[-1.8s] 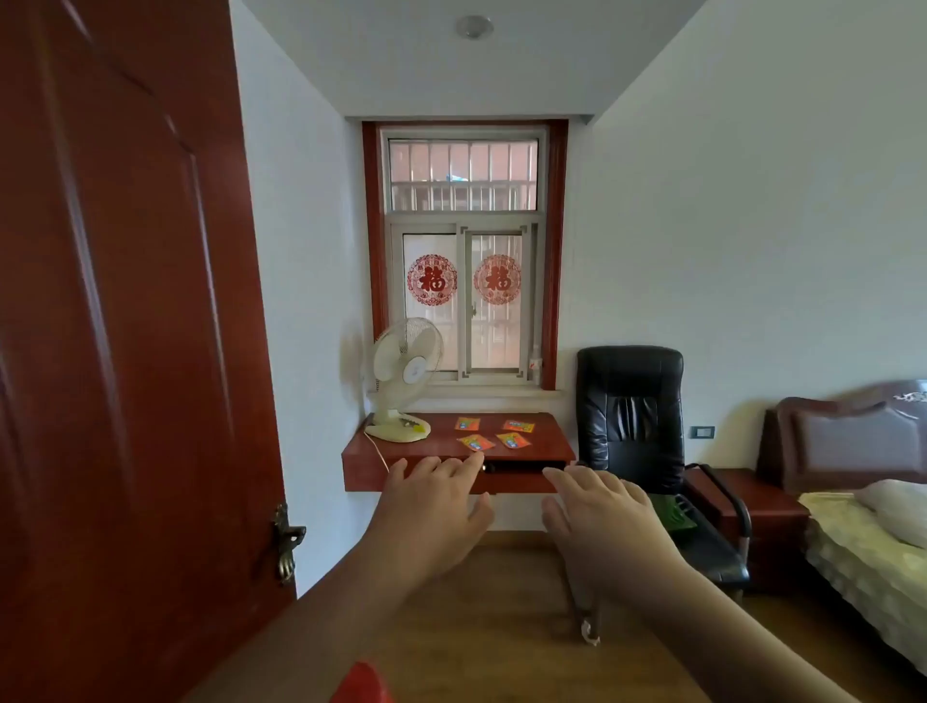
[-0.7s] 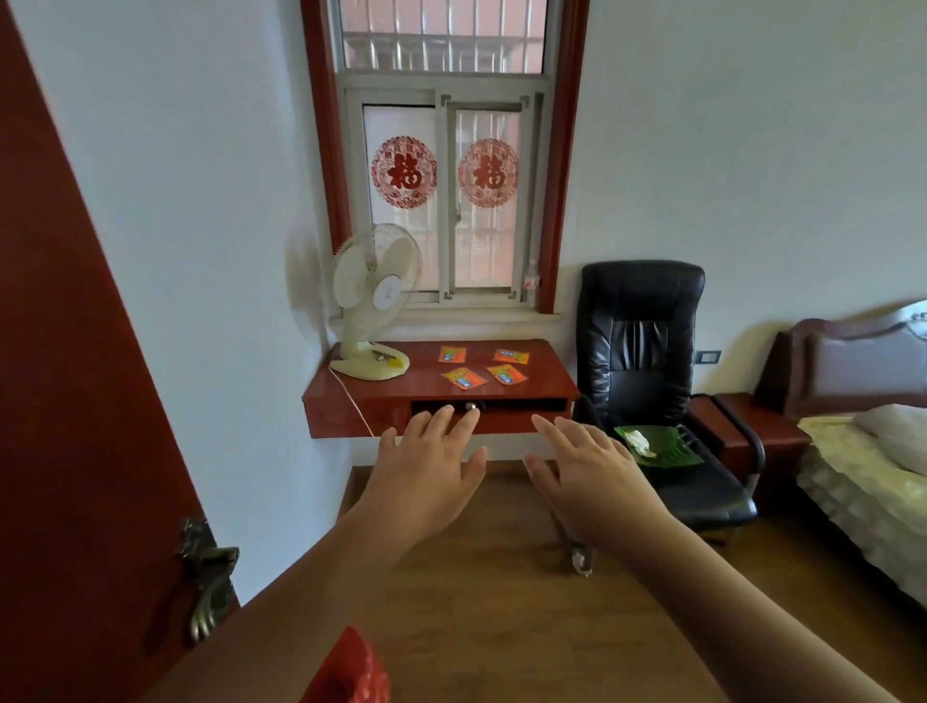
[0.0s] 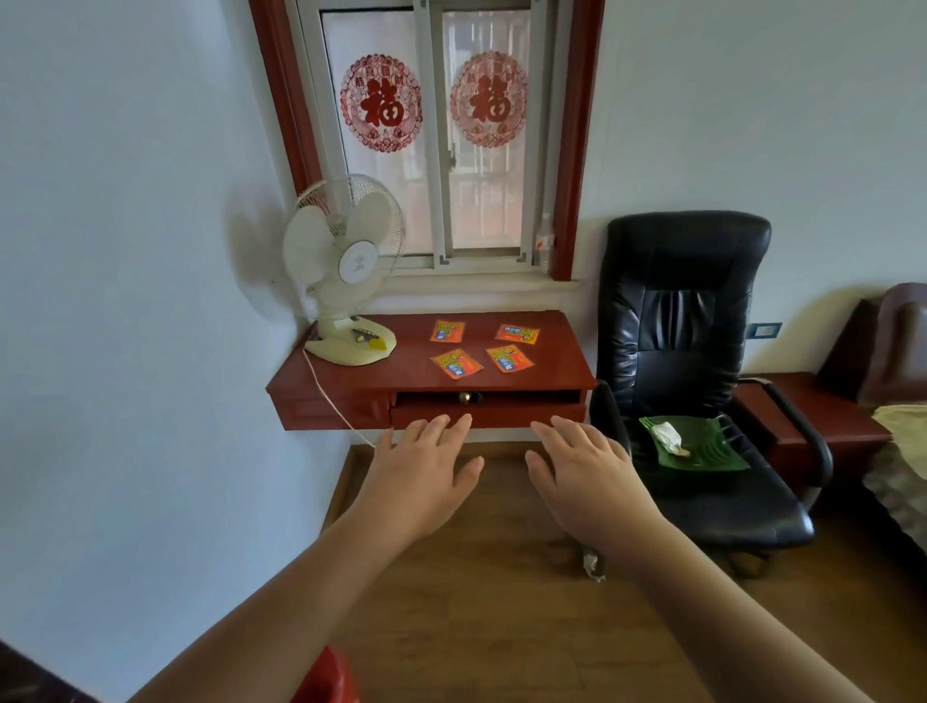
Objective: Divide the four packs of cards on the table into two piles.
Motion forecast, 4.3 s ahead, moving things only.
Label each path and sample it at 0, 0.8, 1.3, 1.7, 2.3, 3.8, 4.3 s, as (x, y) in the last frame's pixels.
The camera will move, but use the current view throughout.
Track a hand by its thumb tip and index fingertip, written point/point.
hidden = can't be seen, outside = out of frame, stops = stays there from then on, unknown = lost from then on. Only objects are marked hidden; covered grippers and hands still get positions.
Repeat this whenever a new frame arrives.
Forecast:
orange card pack: (456, 364) (456, 364) (456, 364) (456, 364) (456, 364) (454, 360) (450, 332)
left hand: (477, 453)/(466, 407) (441, 345)/(435, 323) (455, 333)/(449, 318) (466, 323)/(459, 309) (447, 338)/(444, 328) (444, 352)/(444, 348) (445, 322)/(440, 321)
right hand: (527, 448)/(533, 413) (477, 339)/(487, 325) (483, 324)/(491, 316) (493, 313)/(496, 308) (480, 327)/(483, 317) (483, 349)/(485, 337) (498, 356)/(489, 344)

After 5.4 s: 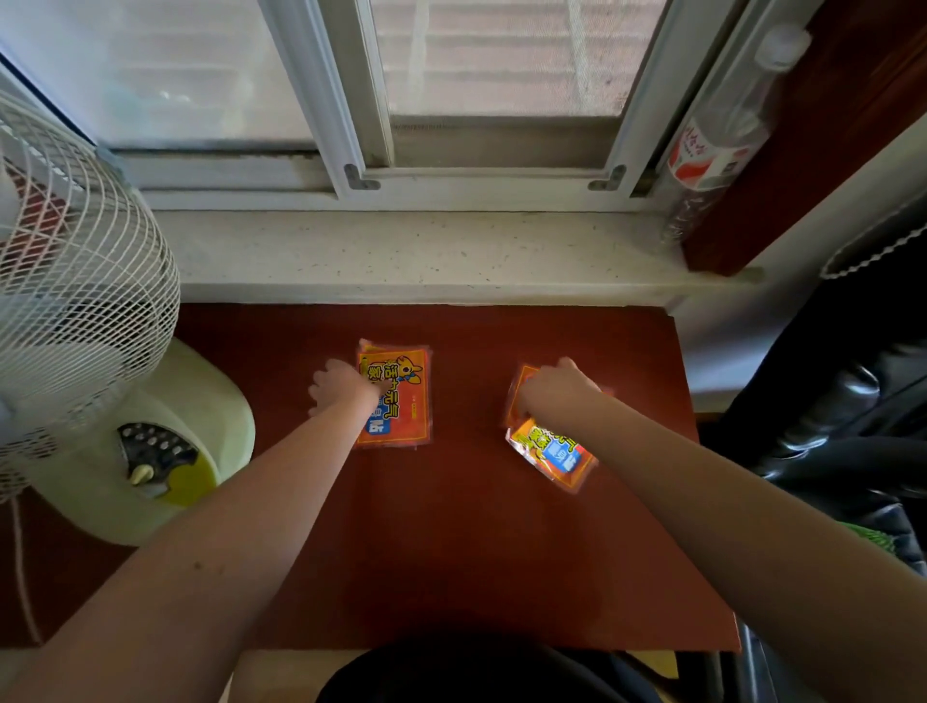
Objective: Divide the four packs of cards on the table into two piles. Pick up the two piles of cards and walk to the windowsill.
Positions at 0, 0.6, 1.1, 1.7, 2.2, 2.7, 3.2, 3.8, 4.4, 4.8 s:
orange card pack: (392, 394) (392, 396) (397, 395) (409, 423) (416, 442) (445, 458) (449, 490) (584, 611) outside outside
orange card pack: (552, 451) (544, 411) (555, 414) (558, 420) (580, 447) (585, 454) (586, 542) outside outside outside
orange card pack: (553, 406) hidden hidden hidden hidden (572, 451) (581, 527) hidden hidden hidden
left hand: (390, 384)/(343, 379) (393, 383)/(364, 390) (390, 377)/(369, 372) (406, 405)/(389, 405) (404, 423)/(408, 423) (436, 452)/(437, 439) (434, 481)/(444, 462) (587, 606)/(599, 601) outside outside
right hand: (539, 404)/(530, 411) (565, 416)/(574, 415) (575, 415)/(627, 395) (547, 415)/(581, 382) (567, 442)/(575, 435) (583, 447)/(575, 445) (590, 521)/(591, 506) outside outside outside

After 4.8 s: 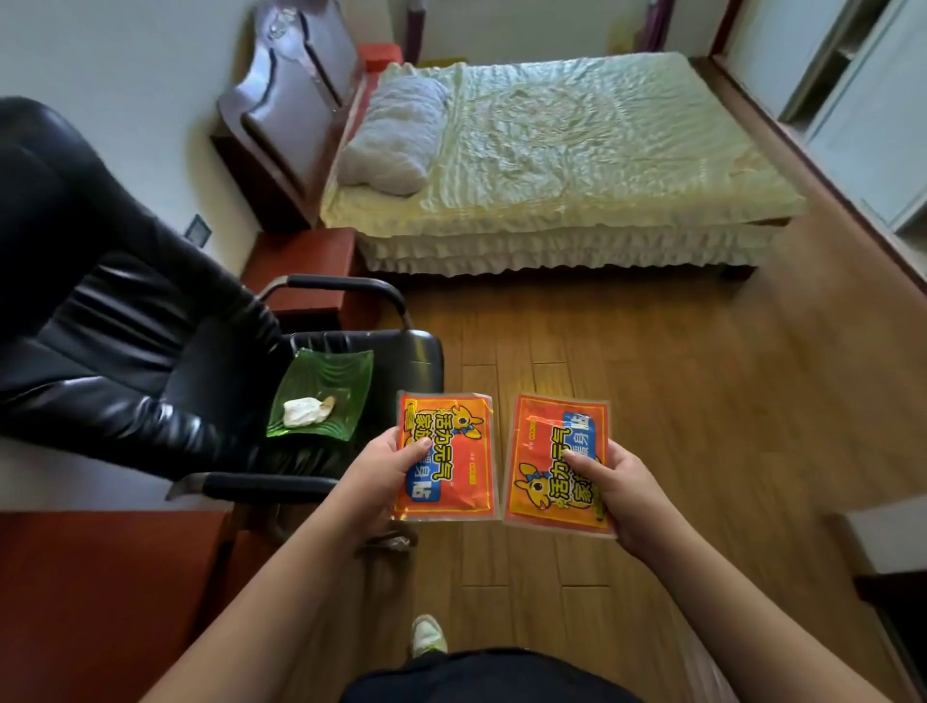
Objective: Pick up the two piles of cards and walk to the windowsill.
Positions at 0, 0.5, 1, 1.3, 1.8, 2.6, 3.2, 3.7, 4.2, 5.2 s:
orange card pack: (446, 457) (518, 361) (592, 294) (655, 274) (740, 242) (787, 156) (872, 125) (909, 100) (926, 61) outside
orange card pack: (559, 465) (618, 388) (677, 333) (735, 316) (828, 270) (862, 178) outside outside outside outside
left hand: (430, 438)/(433, 436) (512, 342)/(513, 342) (587, 276)/(589, 276) (654, 257)/(654, 259) (740, 224)/(737, 228) (788, 140)/(786, 148) (872, 112)/(871, 116) (909, 90)/(910, 91) (926, 51)/(926, 53) outside
right hand: (561, 454)/(560, 442) (621, 377)/(621, 374) (681, 327)/(683, 319) (741, 309)/(743, 304) (832, 261)/(835, 259) (870, 166)/(870, 174) outside outside outside outside

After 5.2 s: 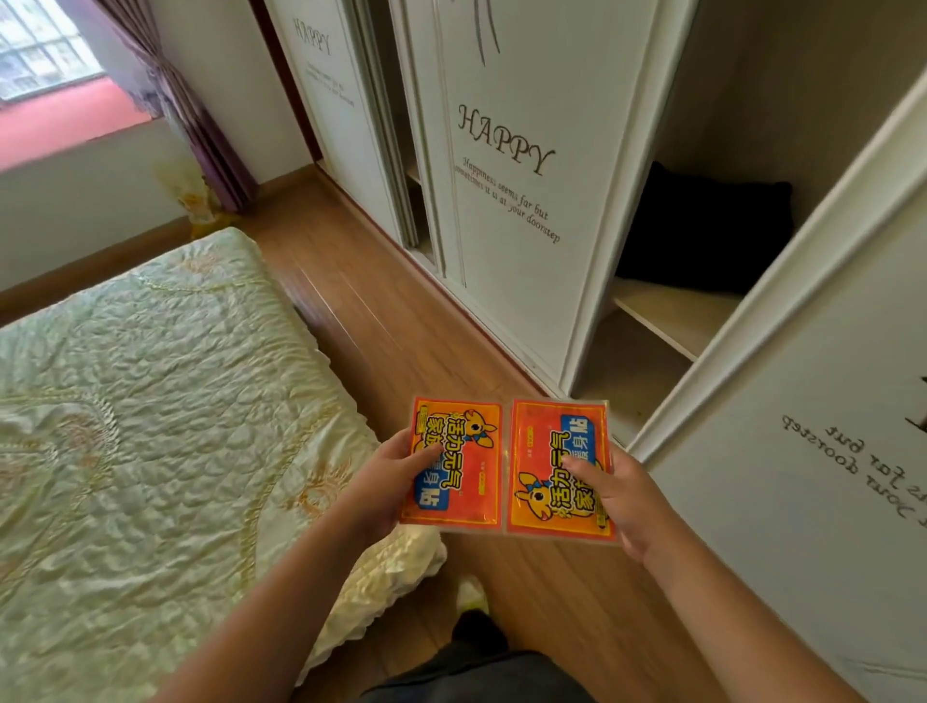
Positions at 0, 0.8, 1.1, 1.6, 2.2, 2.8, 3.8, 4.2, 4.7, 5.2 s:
orange card pack: (455, 464) (385, 300) (371, 260) (345, 210) (262, 171) (261, 126) (188, 100) (190, 91) (180, 75) (143, 78)
orange card pack: (561, 470) (460, 287) (439, 247) (404, 194) (324, 156) (308, 113) (232, 87) (233, 81) (218, 62) (174, 60)
left hand: (442, 447)/(443, 435) (371, 289)/(373, 284) (359, 253)/(360, 251) (333, 205)/(333, 203) (250, 168)/(253, 166) (249, 120)/(247, 121) (174, 97)/(175, 95) (177, 88)/(178, 88) (170, 73)/(169, 72) (131, 76)/(131, 77)
right hand: (559, 458)/(560, 442) (459, 278)/(459, 273) (437, 237)/(435, 234) (402, 184)/(401, 187) (320, 147)/(322, 151) (306, 106)/(306, 109) (231, 79)/(231, 83) (231, 73)/(232, 75) (216, 56)/(216, 57) (172, 54)/(171, 56)

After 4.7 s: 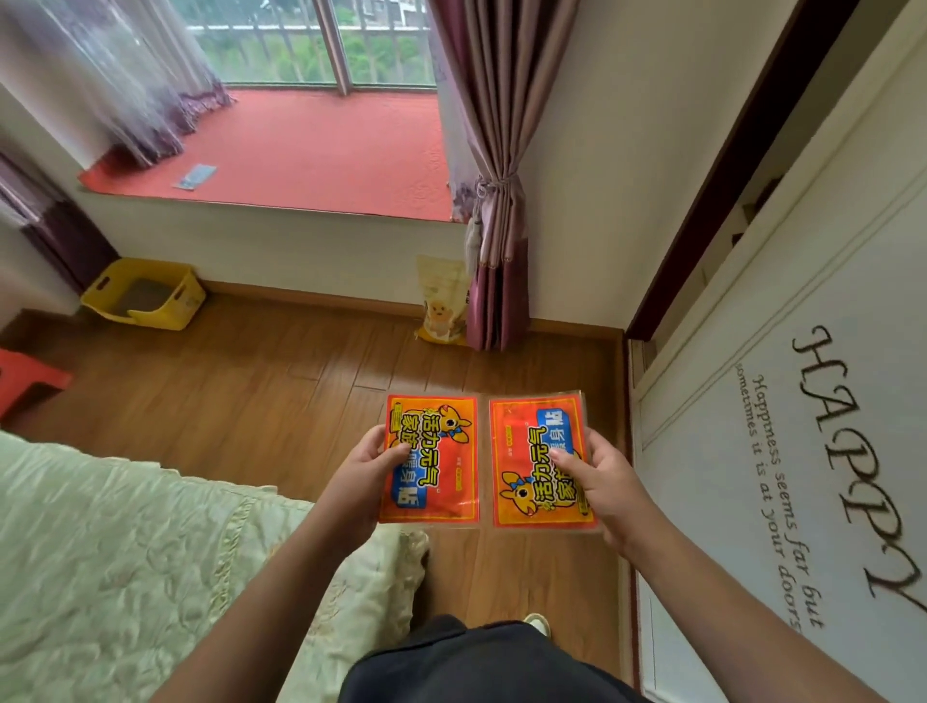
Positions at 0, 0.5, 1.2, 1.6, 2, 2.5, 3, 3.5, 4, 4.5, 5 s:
orange card pack: (432, 458) (385, 352) (329, 267) (299, 222) (241, 216) (153, 195) (120, 163) (85, 150) (39, 137) (69, 119) (96, 101)
orange card pack: (542, 461) (471, 335) (393, 236) (360, 193) (298, 183) (213, 158) (169, 133) (135, 124) (85, 113) (109, 103) (136, 90)
left hand: (410, 448)/(415, 434) (367, 341)/(370, 336) (310, 260)/(313, 258) (280, 220)/(282, 216) (221, 213)/(223, 213) (132, 192)/(135, 193) (100, 160)/(102, 160) (66, 147)/(67, 147) (22, 133)/(23, 130) (54, 112)/(59, 113) (86, 93)/(90, 95)
right hand: (549, 450)/(551, 433) (476, 323)/(476, 315) (395, 222)/(394, 219) (360, 183)/(357, 181) (294, 171)/(295, 172) (209, 148)/(210, 147) (168, 126)/(166, 124) (130, 115)/(134, 118) (79, 103)/(85, 105) (108, 96)/(113, 95) (137, 85)/(140, 84)

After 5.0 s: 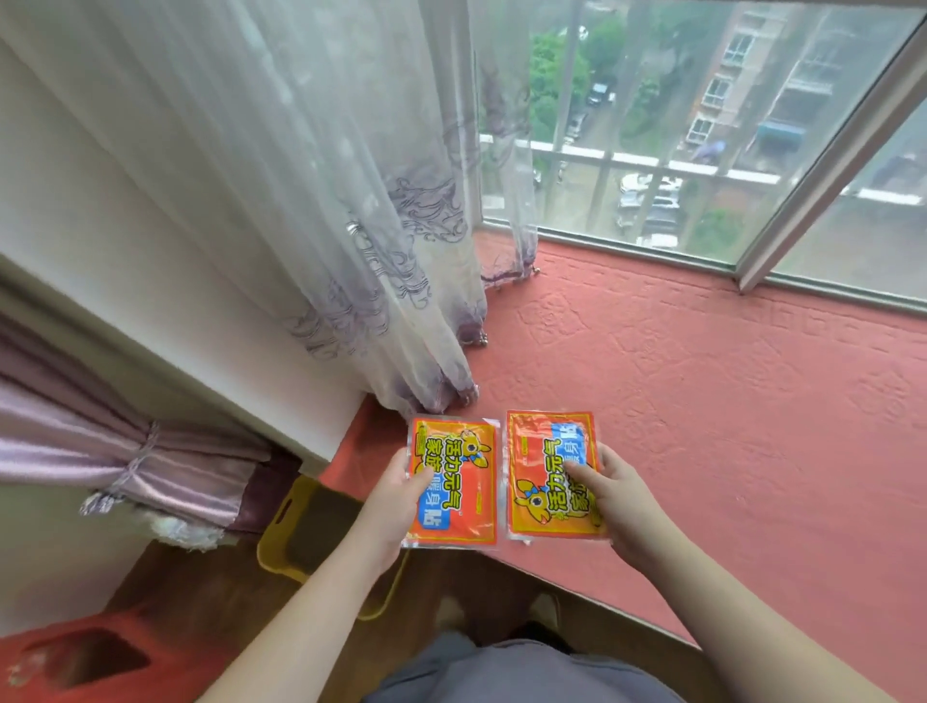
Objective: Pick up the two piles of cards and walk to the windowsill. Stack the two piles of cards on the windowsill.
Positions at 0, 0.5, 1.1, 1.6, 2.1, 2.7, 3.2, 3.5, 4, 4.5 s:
orange card pack: (453, 481) (484, 441) (503, 456) hidden hidden hidden hidden hidden hidden hidden
orange card pack: (555, 474) (559, 466) (553, 481) (523, 480) (512, 495) (517, 493) stops
left hand: (433, 461)/(435, 454) (468, 422)/(475, 414) (496, 442)/(508, 438) (522, 460)/(516, 457) (501, 480)/(505, 474) (494, 475)/(495, 462) (490, 468)/(494, 461) (494, 469)/(497, 462) (498, 476)/(498, 461) (497, 474)/(492, 453)
right hand: (560, 464)/(558, 449) (568, 460)/(572, 448) (560, 476)/(564, 468) (529, 478)/(548, 464) (539, 499)/(538, 488) (546, 504)/(547, 499) (548, 491)/(549, 485) (551, 491)/(561, 488) stops

